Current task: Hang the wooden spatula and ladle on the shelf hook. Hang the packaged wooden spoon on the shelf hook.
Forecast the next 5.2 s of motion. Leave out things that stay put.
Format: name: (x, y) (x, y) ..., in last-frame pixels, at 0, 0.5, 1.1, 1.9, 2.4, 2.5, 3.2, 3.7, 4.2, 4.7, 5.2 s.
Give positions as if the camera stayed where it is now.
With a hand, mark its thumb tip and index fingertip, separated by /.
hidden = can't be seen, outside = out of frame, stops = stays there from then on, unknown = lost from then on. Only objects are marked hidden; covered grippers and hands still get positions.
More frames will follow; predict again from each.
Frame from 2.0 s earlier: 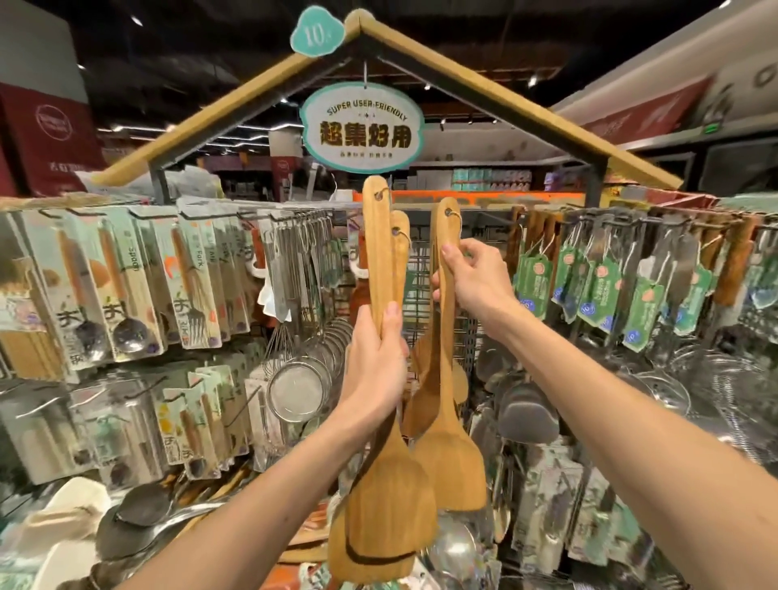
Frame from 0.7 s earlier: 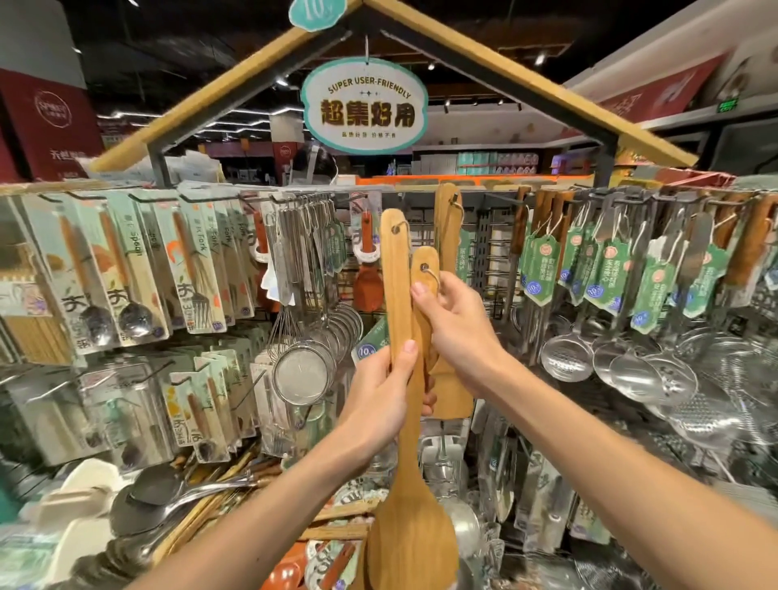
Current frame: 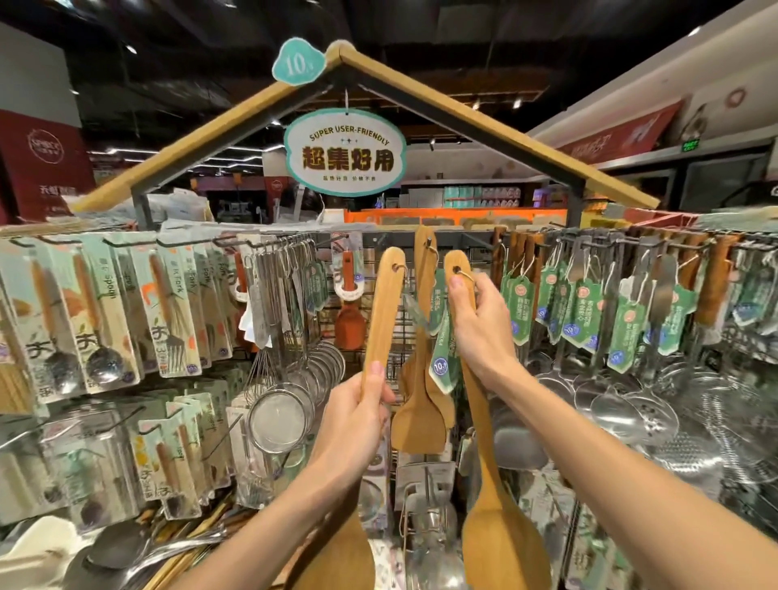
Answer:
light wooden ladle: (483, 432) (444, 394) (434, 364) (432, 353) (432, 353) (432, 353) (432, 353) hidden hidden hidden hidden
long light wooden spatula: (363, 432) (364, 421) (364, 418) (415, 400) (423, 410) (426, 403) (427, 412) (418, 349) (422, 435) stops
left hand: (374, 358)/(390, 401) (375, 349)/(389, 388) (365, 337)/(375, 353) (412, 328)/(419, 358) (431, 274)/(427, 260) (431, 266)/(427, 255) (428, 252)/(422, 230) (427, 259)/(421, 228) (420, 363)/(403, 383) outside outside
right hand: (456, 274)/(449, 293) (424, 246)/(416, 253) (430, 250)/(422, 255) (416, 338)/(402, 335) (427, 344)/(414, 347) (430, 336)/(417, 340) (427, 312)/(422, 332) (421, 313)/(422, 325) (426, 412)/(440, 434) outside outside

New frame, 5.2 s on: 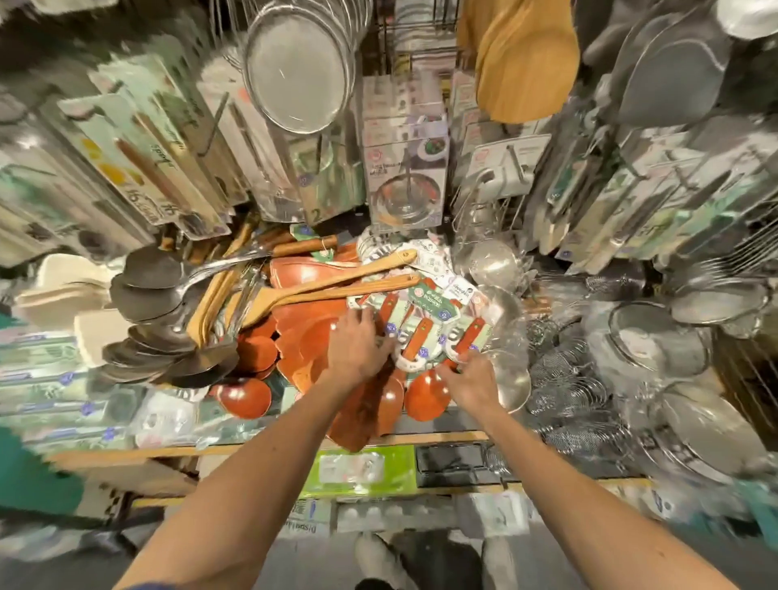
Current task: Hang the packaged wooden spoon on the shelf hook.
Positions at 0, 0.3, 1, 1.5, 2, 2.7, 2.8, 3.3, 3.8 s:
packaged reddish wooden rice spoon: (450, 365) (448, 363) (449, 358) (452, 361) (453, 365) (446, 371) (442, 365) (525, 302) (662, 133)
packaged reddish wooden rice spoon: (405, 365) (405, 365) (416, 369) (420, 380) (417, 396) (411, 391) (420, 384) (487, 317) (592, 170)
packaged reddish wooden rice spoon: (371, 341) (371, 341) (390, 358) (373, 366) (356, 379) (357, 391) (364, 384) (465, 330) (554, 194)
packaged reddish wooden rice spoon: hidden (358, 337) (373, 341) (353, 345) (338, 359) (330, 377) (337, 370) (427, 274) (463, 120)
left hand: (397, 335)/(370, 312) (409, 346)/(370, 300) (404, 346)/(375, 309) (382, 353)/(364, 317) (365, 354)/(349, 325) (365, 369)/(346, 327) (377, 365)/(353, 312) (528, 260)/(471, 168) (683, 17)/outside
right hand: (433, 369)/(449, 365) (436, 359)/(469, 354) (429, 360)/(463, 344) (431, 359)/(450, 334) (418, 362)/(446, 348) (418, 341)/(423, 338) (423, 328)/(422, 328) (476, 203)/(514, 169) outside

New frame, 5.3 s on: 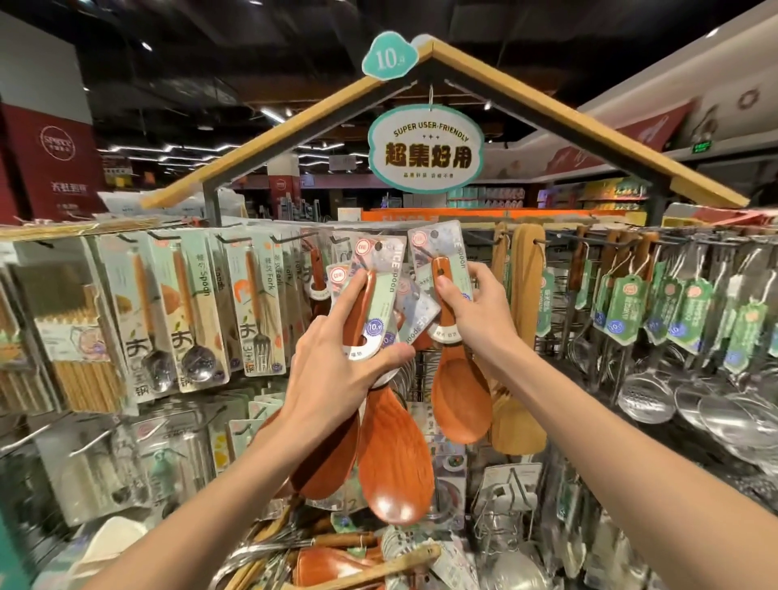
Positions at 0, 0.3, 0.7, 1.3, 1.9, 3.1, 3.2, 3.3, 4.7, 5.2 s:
packaged reddish wooden rice spoon: (452, 335) (442, 329) (446, 341) (429, 323) (418, 332) (418, 332) (418, 332) (418, 332) hidden hidden
packaged reddish wooden rice spoon: (371, 371) (365, 363) (366, 359) (362, 365) (401, 438) (445, 337) (443, 336) (441, 333) (415, 310) (415, 310)
packaged reddish wooden rice spoon: (374, 389) (365, 384) (357, 389) (351, 395) (394, 467) (358, 420) (356, 415) (357, 409) (410, 419) (467, 371)
packaged reddish wooden rice spoon: (348, 359) (340, 356) (336, 357) (327, 365) (362, 432) (342, 392) (340, 386) (345, 379) (381, 404) (393, 385)
left hand: (413, 344)/(360, 264) (400, 345)/(349, 263) (393, 348)/(342, 267) (390, 352)/(339, 268) (416, 397)/(371, 333) (369, 331)/(347, 282) (367, 328)/(347, 280) (370, 324)/(351, 277) (408, 357)/(387, 340) (403, 313)/(395, 329)
right hand: (438, 273)/(445, 265) (433, 271)/(438, 264) (441, 277)/(444, 275) (433, 289)/(456, 289) (410, 389)/(399, 389) (441, 273)/(432, 278) (438, 272)/(429, 278) (438, 273)/(429, 278) (412, 388)/(410, 376) (461, 312)/(451, 307)

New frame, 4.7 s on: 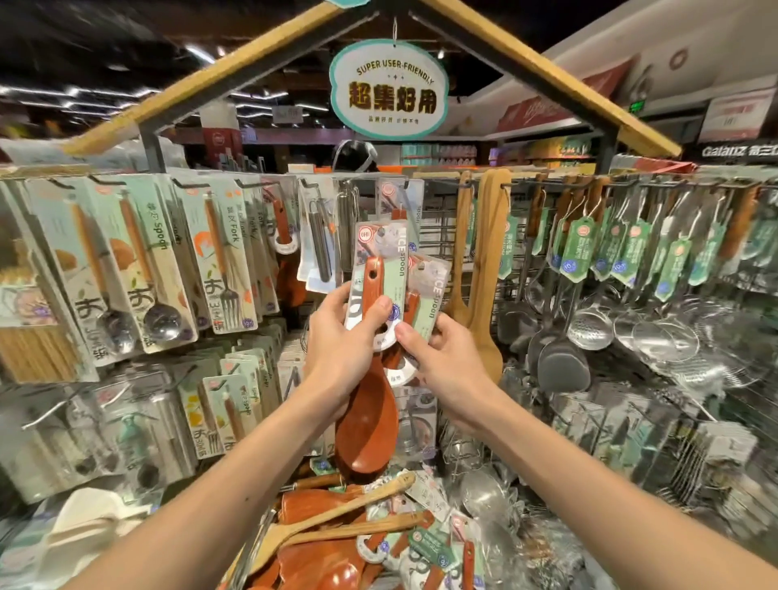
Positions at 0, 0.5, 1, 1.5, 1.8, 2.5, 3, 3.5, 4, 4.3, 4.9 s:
packaged reddish wooden rice spoon: (396, 355) (447, 308) (414, 276) (411, 277) (408, 270) (412, 264) hidden hidden hidden hidden hidden
packaged reddish wooden rice spoon: (371, 341) (388, 320) (363, 299) (348, 288) (372, 287) (404, 284) (414, 276) (407, 259) (407, 260) stops
left hand: (394, 295)/(369, 283) (386, 254)/(378, 271) (350, 236)/(352, 249) (349, 235)/(352, 247) (362, 228)/(365, 241) (390, 233)/(389, 199) (402, 217)/(399, 186) (400, 229)/(395, 193) (402, 259)/(399, 218) (418, 387)/(399, 403) outside
right hand: (397, 325)/(394, 316) (440, 252)/(430, 249) (406, 217)/(398, 222) (410, 224)/(398, 230) (409, 225)/(401, 230) (403, 258)/(418, 221) (405, 243)/(427, 202) (400, 250)/(419, 207) (421, 290)/(427, 269) (449, 461)/(469, 473) outside

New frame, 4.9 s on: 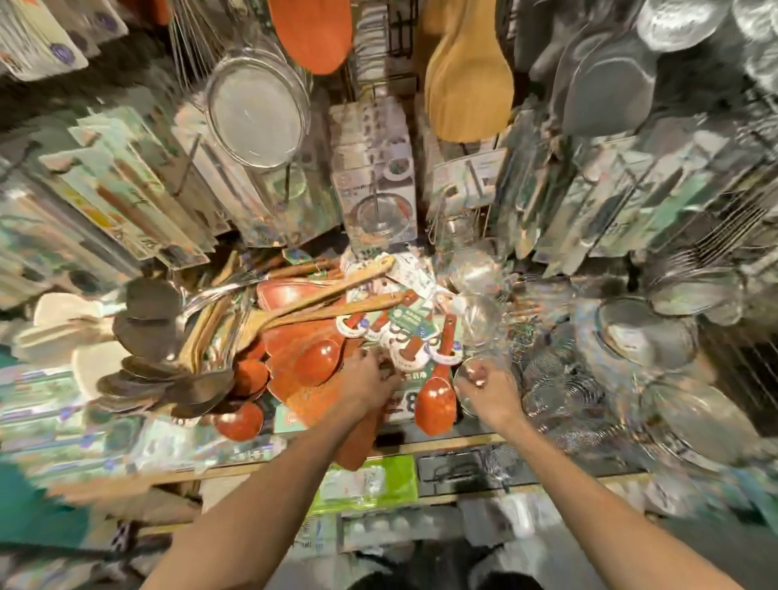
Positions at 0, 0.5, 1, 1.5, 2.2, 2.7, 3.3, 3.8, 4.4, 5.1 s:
packaged reddish wooden spoon: (444, 365) (434, 364) (441, 366) (449, 354) (438, 89) outside outside outside outside outside
packaged reddish wooden turner: (389, 383) (383, 376) (401, 373) (396, 363) (283, 158) outside outside outside outside outside
packaged reddish wooden turner: (359, 359) (360, 363) (379, 382) (391, 378) (255, 171) outside outside outside outside outside
left hand: (403, 379)/(384, 365) (395, 372)/(375, 363) (413, 374)/(409, 384) (408, 361)/(410, 365) (332, 100)/(356, 175) outside outside outside outside outside
right hand: (453, 376)/(466, 377) (425, 379)/(450, 358) (432, 373)/(449, 370) (449, 349)/(446, 350) (456, 69)/(436, 69) outside outside outside outside outside

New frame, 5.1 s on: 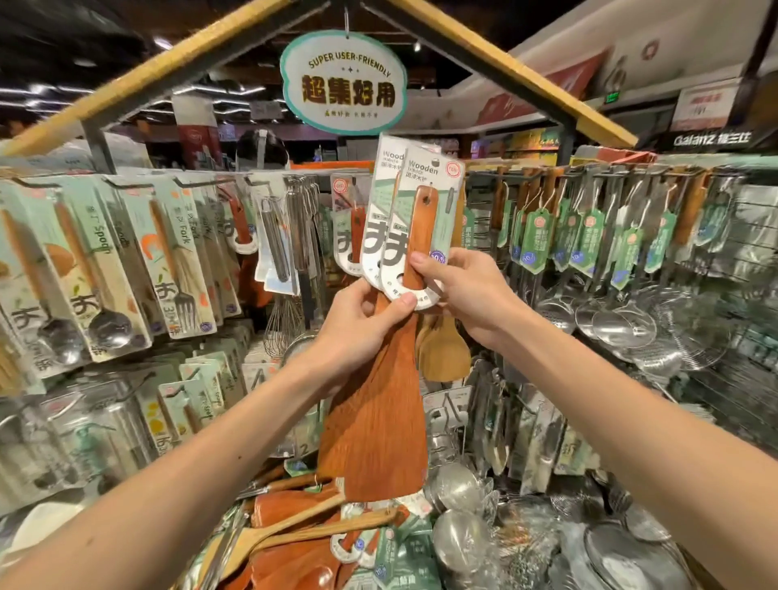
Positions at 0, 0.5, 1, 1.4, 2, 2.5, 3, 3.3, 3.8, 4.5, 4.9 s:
packaged reddish wooden turner: (407, 314) (503, 368) (469, 421) (420, 444) (434, 409) (476, 383) (496, 343) (487, 321) (483, 301) (471, 285) (455, 283)
packaged reddish wooden turner: (379, 304) (393, 347) (380, 409) (354, 449) (334, 428) (406, 388) (396, 322) (389, 310) (394, 311) (399, 320) (398, 331)
left hand: (412, 295)/(411, 282) (410, 326)/(414, 335) (390, 370)/(389, 366) (364, 386)/(370, 398) (340, 364)/(338, 348) (400, 333)/(400, 335) (400, 275)/(400, 260) (394, 245)/(387, 227) (395, 250)/(389, 231) (403, 261)/(396, 239) (403, 270)/(400, 245)
right hand: (410, 258)/(409, 263) (481, 302)/(484, 292) (454, 350)/(452, 342) (401, 381)/(402, 382) (412, 342)/(413, 341) (463, 360)/(460, 346) (484, 320)/(496, 304) (479, 292)/(486, 286) (476, 272)/(483, 262) (464, 262)/(470, 257) (455, 265)/(457, 262)

